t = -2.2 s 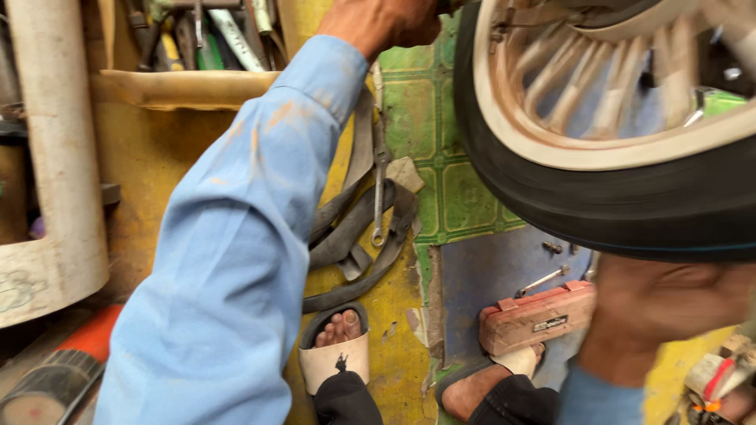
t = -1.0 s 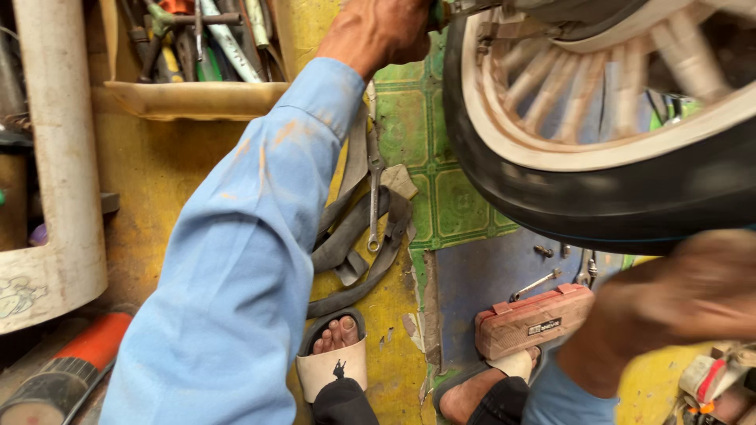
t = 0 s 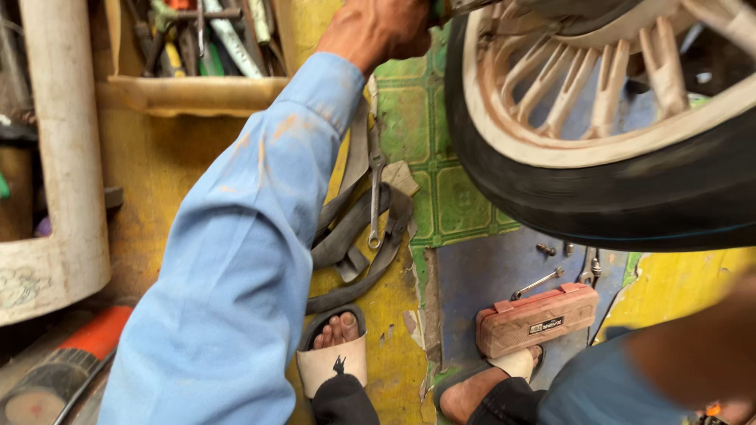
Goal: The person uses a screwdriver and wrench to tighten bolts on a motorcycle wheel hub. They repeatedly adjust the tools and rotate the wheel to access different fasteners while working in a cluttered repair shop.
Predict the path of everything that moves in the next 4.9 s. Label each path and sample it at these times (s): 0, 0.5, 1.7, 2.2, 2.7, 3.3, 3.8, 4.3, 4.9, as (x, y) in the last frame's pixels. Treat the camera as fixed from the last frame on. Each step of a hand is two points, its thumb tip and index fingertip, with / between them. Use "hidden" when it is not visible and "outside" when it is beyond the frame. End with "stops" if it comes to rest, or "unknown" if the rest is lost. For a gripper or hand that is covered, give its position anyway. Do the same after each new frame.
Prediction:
motorcycle wheel with white spokes and black tire: hidden hidden (622, 93) (611, 99) (604, 98) (595, 96) (591, 98) (595, 100) (624, 89)

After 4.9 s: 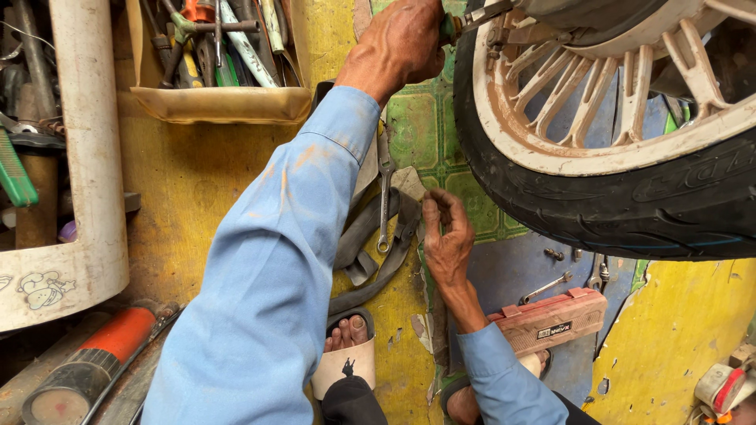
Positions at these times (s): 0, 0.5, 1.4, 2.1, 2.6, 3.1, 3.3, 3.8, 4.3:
Y-shaped socket wrench: hidden (577, 249) (577, 249) (577, 249) (572, 244) (569, 240) (552, 262) (444, 259) (456, 144)
right hand: (427, 203)/(431, 192) (433, 220)/(437, 209) (446, 236)/(453, 225) (519, 230)/(527, 225) (569, 232)/(576, 224) (573, 231)/(565, 240) (570, 243)/(546, 248) (454, 247)/(445, 240) (468, 128)/(454, 115)

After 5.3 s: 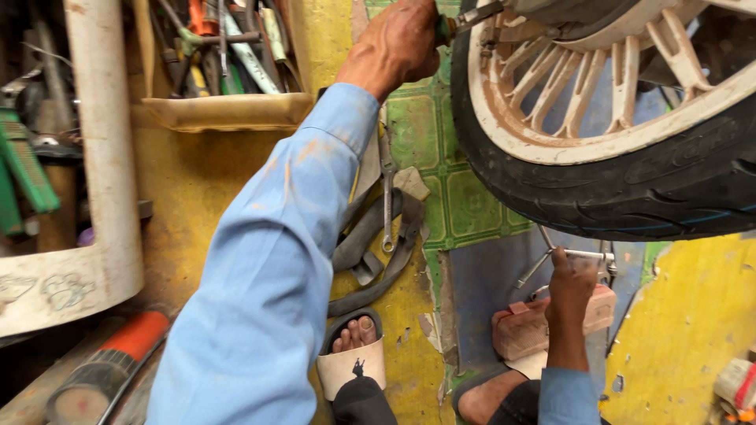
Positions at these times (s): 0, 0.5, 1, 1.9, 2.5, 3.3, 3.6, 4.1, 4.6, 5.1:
Y-shaped socket wrench: (558, 251) (540, 241) stops
silver combination wrench: (387, 194) (385, 188) (417, 188) (444, 103) (449, 96) (435, 100) (439, 107) (447, 97) (461, 74) (435, 108)
right hand: (556, 249)/(571, 248) (380, 207)/(399, 208) (415, 185)/(410, 185) (445, 102)/(439, 96) (451, 92)/(446, 84) (459, 88)/(448, 94) (448, 98)/(433, 100) (458, 90)/(442, 94) (475, 63)/(480, 72) (446, 100)/(430, 102)

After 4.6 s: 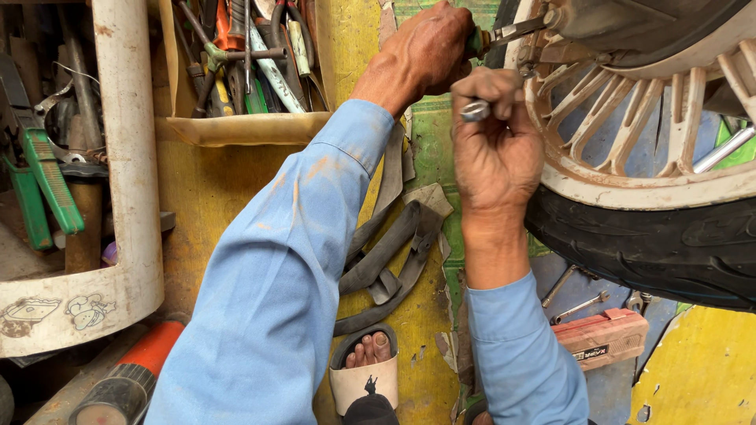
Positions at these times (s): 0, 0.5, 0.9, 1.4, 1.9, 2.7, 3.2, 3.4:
silver combination wrench: (496, 94) (466, 127) (476, 121) (483, 117) (493, 110) (480, 130) (485, 120) (486, 117)
right hand: (513, 83)/(517, 94) (478, 120)/(461, 121) (486, 117)/(468, 120) (494, 109)/(472, 112) (503, 94)/(508, 97) (487, 126)/(466, 131) (496, 114)/(472, 117) (499, 112)/(475, 116)

